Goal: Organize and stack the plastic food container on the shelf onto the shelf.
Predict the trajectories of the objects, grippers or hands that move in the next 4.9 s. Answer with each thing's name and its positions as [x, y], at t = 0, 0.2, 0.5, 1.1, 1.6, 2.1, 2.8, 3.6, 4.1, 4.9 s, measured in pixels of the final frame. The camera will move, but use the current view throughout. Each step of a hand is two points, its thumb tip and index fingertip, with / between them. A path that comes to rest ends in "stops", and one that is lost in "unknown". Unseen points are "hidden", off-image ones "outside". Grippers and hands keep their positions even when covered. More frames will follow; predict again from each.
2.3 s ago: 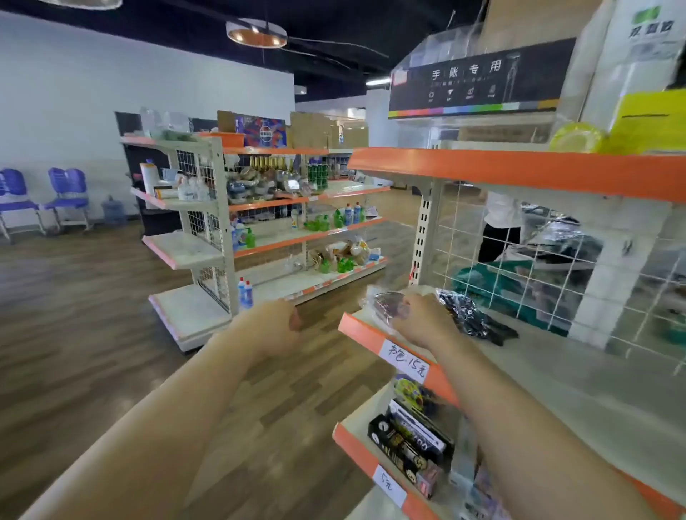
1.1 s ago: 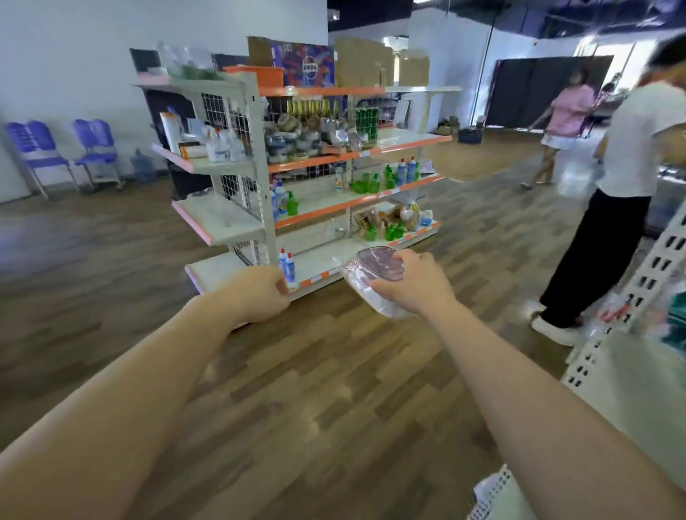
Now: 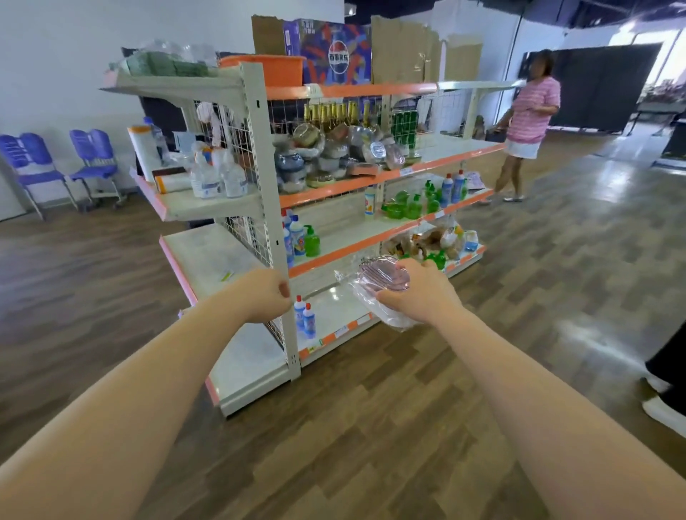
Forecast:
pink ribbed-lid container: [382, 282] [374, 245] [384, 232] [408, 192] [405, 166] [396, 149] [382, 143] [365, 144] [371, 149] [378, 144]
left hand: [289, 297]/[287, 294] [295, 247]/[293, 247] [318, 225]/[317, 227] [363, 184]/[362, 185] [371, 160]/[370, 161] [373, 140]/[371, 139] [377, 136]/[372, 133] [377, 144]/[364, 128] [378, 144]/[368, 127] [380, 148]/[374, 146]
right hand: [374, 291]/[396, 260] [363, 242]/[386, 220] [372, 222]/[393, 209] [403, 179]/[416, 170] [401, 153]/[411, 145] [399, 142]/[404, 133] [394, 134]/[394, 127] [380, 138]/[378, 129] [384, 139]/[382, 130] [394, 147]/[390, 141]

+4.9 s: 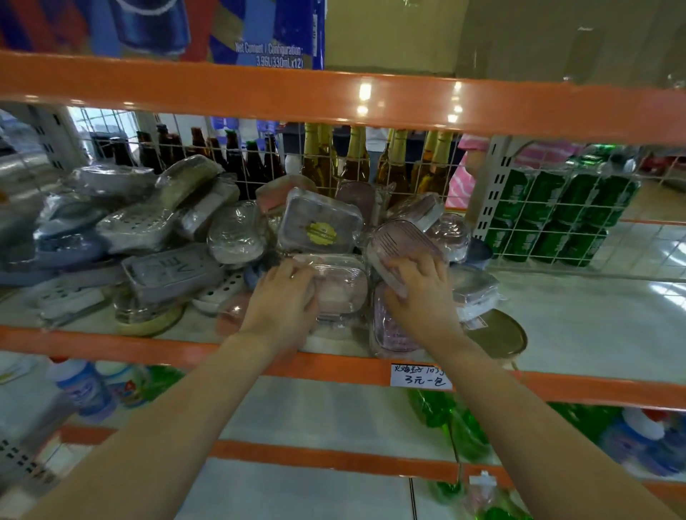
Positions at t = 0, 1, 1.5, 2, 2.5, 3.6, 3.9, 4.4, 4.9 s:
yellow oval container with clear lid: [189, 179] [189, 179] [189, 179] [189, 179] [188, 181] [141, 165] [130, 168] [111, 169] [111, 196]
pale green container with clear lid: [209, 206] [209, 206] [209, 206] [209, 206] [209, 206] [203, 212] [203, 210] [202, 202] [216, 222]
left hand: [313, 294]/[312, 276] [110, 391]/[128, 381] [175, 335]/[186, 316] [163, 262]/[159, 238] [182, 199]/[167, 177] [147, 172]/[134, 157] [136, 176]/[121, 160] [130, 182]/[116, 170] [142, 215]/[117, 192]
right hand: [391, 300]/[390, 273] [245, 375]/[251, 345] [281, 330]/[287, 300] [233, 252]/[236, 223] [205, 217]/[225, 190] [182, 192]/[226, 180] [188, 193]/[226, 174] [185, 188]/[221, 169] [204, 210]/[253, 191]

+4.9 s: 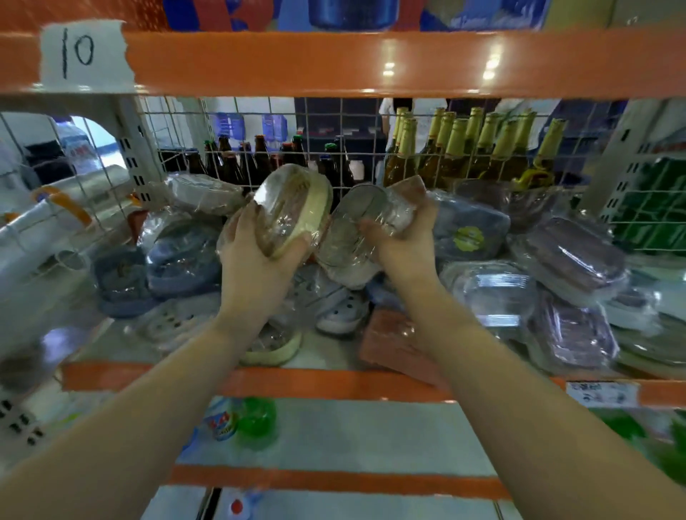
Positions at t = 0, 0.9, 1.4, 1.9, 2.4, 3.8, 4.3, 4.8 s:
yellow oval container with clear lid: [292, 209] outside outside outside outside outside stops
pale green container with clear lid: [360, 233] outside outside outside outside hidden hidden hidden
left hand: [312, 229]/[263, 205] outside outside outside outside outside [656, 365]/[580, 349] [519, 316]/[481, 256]
right hand: [361, 220]/[406, 195] outside outside outside outside outside [658, 312]/[628, 281] [556, 264]/[545, 234]

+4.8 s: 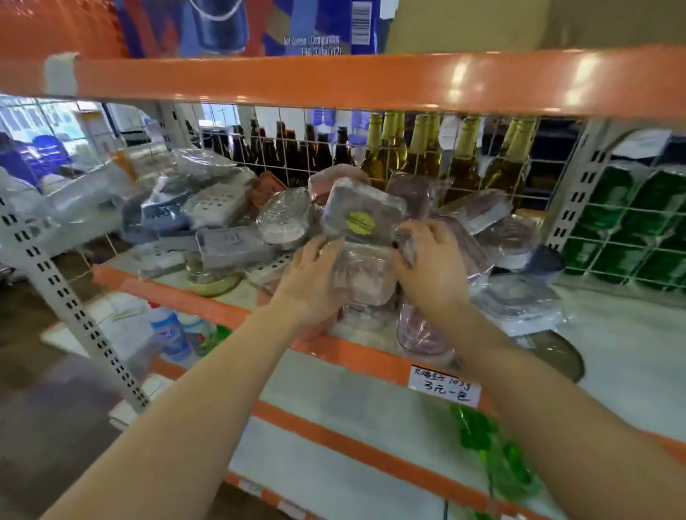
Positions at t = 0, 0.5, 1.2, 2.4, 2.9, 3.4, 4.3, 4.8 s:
pink ribbed-lid container: [459, 249] [460, 259] [469, 267] [570, 290] outside outside outside outside
white container with clear lid: [361, 273] [370, 275] [377, 277] [457, 292] outside outside outside outside
left hand: [352, 289]/[339, 234] [364, 297]/[363, 233] [354, 312]/[354, 253] [459, 333]/[450, 251] outside outside outside outside
right hand: [395, 251]/[402, 225] [419, 272]/[458, 237] [423, 278]/[464, 247] [538, 328]/[610, 297] outside outside outside outside

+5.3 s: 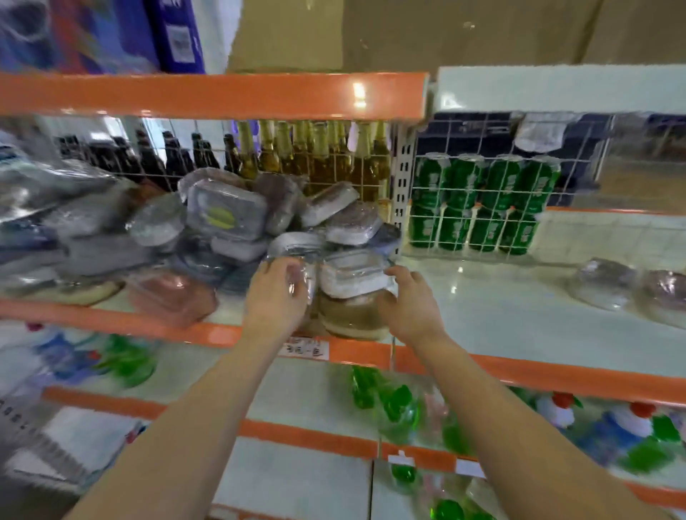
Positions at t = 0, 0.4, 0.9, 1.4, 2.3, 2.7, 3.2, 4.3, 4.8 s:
gray rectangular container with yellow sticker: [226, 209] [226, 209] [226, 210] [238, 213] [244, 214] [239, 214] [232, 223] [536, 311] [590, 312]
pink ribbed-lid container: [328, 204] [328, 204] [328, 204] [325, 204] [324, 202] [316, 206] [319, 221] [667, 351] outside
left hand: [296, 281]/[295, 267] [209, 280]/[207, 262] [216, 239]/[210, 202] [233, 205]/[207, 175] [238, 208]/[211, 181] [235, 209]/[208, 182] [227, 217]/[197, 193] [543, 293]/[504, 272] [587, 296]/[558, 273]
right hand: [380, 291]/[385, 268] [275, 280]/[292, 252] [286, 242]/[308, 210] [297, 219]/[309, 188] [308, 217]/[320, 187] [299, 224]/[316, 193] [294, 246]/[317, 216] [661, 380]/outside [685, 354]/outside

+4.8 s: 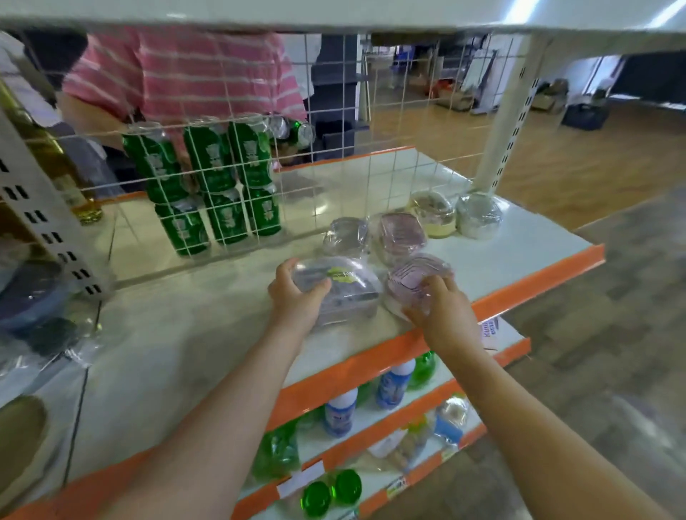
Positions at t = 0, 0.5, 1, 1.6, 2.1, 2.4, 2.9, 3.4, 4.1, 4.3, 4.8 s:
gray rectangular container with yellow sticker: [338, 287] [355, 270] [351, 271] [351, 271] [351, 271] [351, 271] [351, 271] [351, 271] [351, 271] [351, 271] hidden
pink ribbed-lid container: [416, 283] [422, 263] [423, 256] [423, 256] [423, 256] [423, 256] [423, 256] [423, 256] [423, 256] [423, 256] hidden
pink ribbed-lid container: outside outside outside outside outside outside outside outside outside [41, 359] [316, 263]
white container with clear lid: outside outside outside outside outside outside outside outside [90, 378] [217, 345] [395, 259]
left hand: [324, 278]/[296, 257] [347, 262]/[322, 242] [305, 341]/[296, 319] outside outside outside outside outside outside [39, 414]/outside [350, 274]/[299, 242]
right hand: [410, 305]/[423, 283] [404, 286]/[421, 258] [383, 335]/[394, 304] outside/[39, 397] outside outside outside outside outside/[92, 341] [141, 395]/[235, 313] [383, 273]/[419, 232]

